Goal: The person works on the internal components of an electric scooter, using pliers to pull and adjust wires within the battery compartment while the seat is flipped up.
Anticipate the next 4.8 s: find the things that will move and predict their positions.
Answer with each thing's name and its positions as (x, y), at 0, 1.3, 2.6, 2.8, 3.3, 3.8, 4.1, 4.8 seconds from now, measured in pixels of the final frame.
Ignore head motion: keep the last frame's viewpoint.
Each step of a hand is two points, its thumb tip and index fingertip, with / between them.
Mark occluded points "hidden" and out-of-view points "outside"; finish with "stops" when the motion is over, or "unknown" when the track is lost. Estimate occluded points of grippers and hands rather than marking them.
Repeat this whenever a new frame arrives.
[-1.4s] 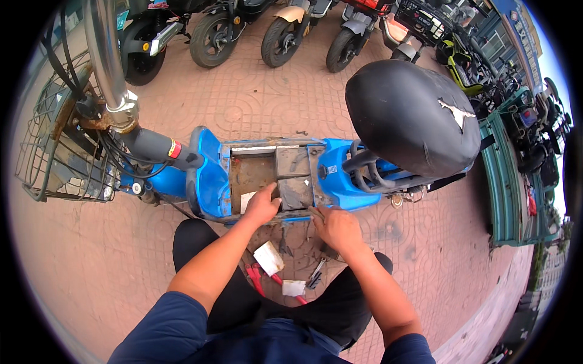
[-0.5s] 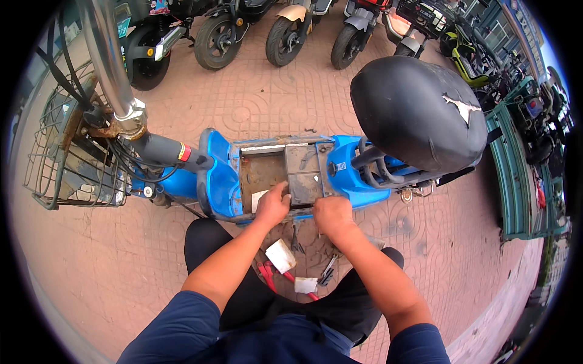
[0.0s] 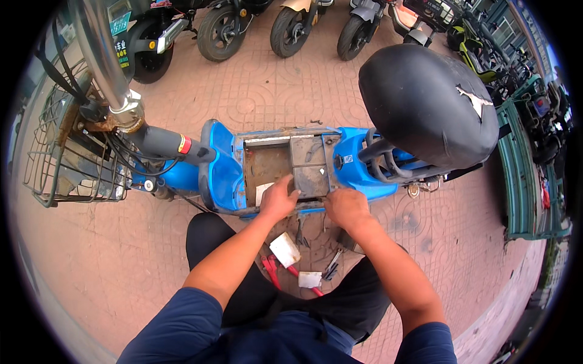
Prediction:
red-handled cutting pliers: (324, 202) (326, 203) (472, 48) (463, 50) (460, 52) (462, 56) (463, 54) (465, 51)
left hand: (297, 192)/(290, 176) (299, 193)/(289, 173) (300, 194)/(302, 170) (298, 194)/(299, 172) stops
right hand: (327, 204)/(334, 204) (328, 206)/(339, 207) (466, 64)/(476, 62) (462, 63)/(471, 66) (459, 67)/(472, 73) (460, 67)/(472, 75) (461, 65)/(473, 73) (461, 63)/(474, 70)

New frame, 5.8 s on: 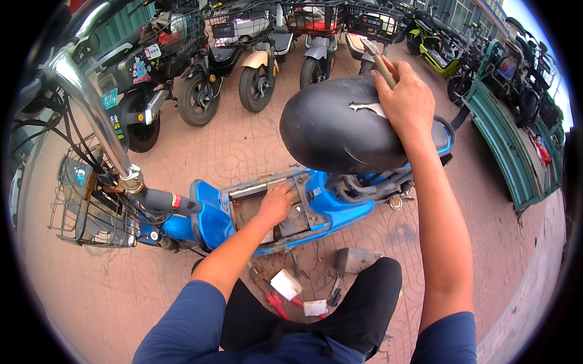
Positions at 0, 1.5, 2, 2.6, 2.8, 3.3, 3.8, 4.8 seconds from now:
long white foam spacer: (248, 191) (265, 184) (259, 155) (252, 223) stops
left hand: (290, 202)/(292, 193) (251, 193)/(252, 191) (250, 166)/(246, 162) (247, 203)/(246, 194) (269, 198)/(274, 188) (281, 188)/(284, 181) (275, 187)/(275, 185) (279, 217)/(272, 215)

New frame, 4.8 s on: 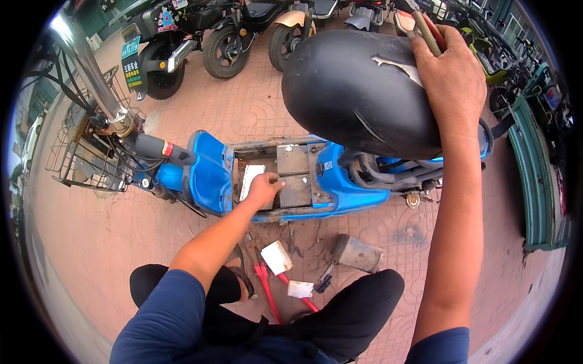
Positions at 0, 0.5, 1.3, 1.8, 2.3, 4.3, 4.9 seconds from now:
red-handled cutting pliers: (424, 25) (429, 28) (332, 240) (302, 215) (295, 212) hidden (299, 210)
left hand: (283, 185)/(276, 182) (283, 200)/(284, 179) (286, 207)/(285, 179) (279, 198)/(280, 178) stops
right hand: (415, 36)/(432, 33) (419, 36)/(436, 30) (324, 244)/(337, 235) (303, 220)/(309, 215) (297, 219)/(304, 213) (305, 211)/(309, 213) (302, 222)/(306, 217)

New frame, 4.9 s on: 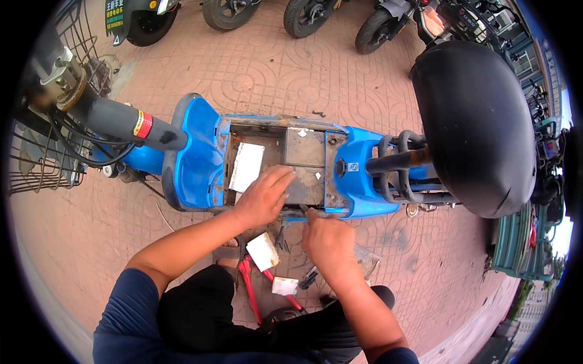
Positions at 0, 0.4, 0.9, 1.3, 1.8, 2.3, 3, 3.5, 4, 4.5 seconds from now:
red-handled cutting pliers: (307, 212) (307, 211) (306, 211) (306, 214) (311, 218) (309, 216) (290, 186) (289, 179) (302, 195) (300, 221)
left hand: (285, 197)/(294, 174) (288, 200)/(294, 177) (286, 198)/(293, 174) (283, 196)/(292, 172) (284, 198)/(292, 172) (284, 197)/(291, 172) (284, 190)/(289, 169) (274, 174)/(276, 164) (280, 186)/(278, 165) (285, 195)/(283, 166)
right hand: (309, 227)/(314, 221) (310, 225)/(313, 219) (307, 225)/(312, 217) (307, 227)/(312, 219) (314, 225)/(318, 212) (299, 218)/(300, 219) (306, 181)/(290, 174) (309, 179)/(285, 168) (324, 185)/(308, 185) (312, 208)/(301, 214)

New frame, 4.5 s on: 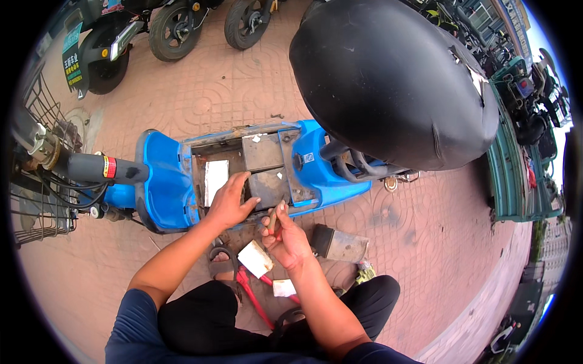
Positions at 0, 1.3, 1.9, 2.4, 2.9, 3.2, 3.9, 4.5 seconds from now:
red-handled cutting pliers: (273, 221) hidden (276, 204) hidden hidden hidden hidden (286, 204)
left hand: (256, 200)/(247, 174) (260, 202)/(255, 174) (256, 200)/(260, 172) (260, 198)/(259, 166) (262, 198)/(265, 169) (263, 195)/(263, 173) (269, 194)/(262, 175) (282, 188)/(279, 174)
right hand: (281, 206)/(272, 214) (284, 210)/(288, 207) (284, 213)/(289, 209) (291, 209)/(293, 203) (294, 212)/(296, 211) (291, 213)/(294, 212) (286, 202)/(290, 202) (285, 211)/(292, 211)

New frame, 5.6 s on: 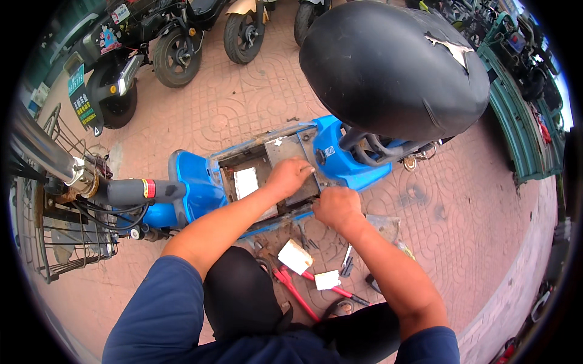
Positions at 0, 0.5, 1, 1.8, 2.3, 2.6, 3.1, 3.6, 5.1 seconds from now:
red-handled cutting pliers: (318, 187) (311, 205) (303, 223) (309, 221) (337, 202) (433, 175) hidden hidden outside
left hand: (312, 170)/(309, 169) (305, 172)/(295, 169) (293, 164)/(285, 171) (305, 189)/(305, 170) (309, 184)/(312, 177) (313, 175)/(314, 176) (315, 168)/(317, 176) (316, 170)/(317, 176) (280, 173)/(271, 178)
right hand: (319, 207)/(326, 205) (317, 206)/(320, 200) (300, 221)/(296, 228) (302, 229)/(297, 225) (329, 214)/(325, 207) (413, 190)/(416, 164) outside outside/(368, 6) outside

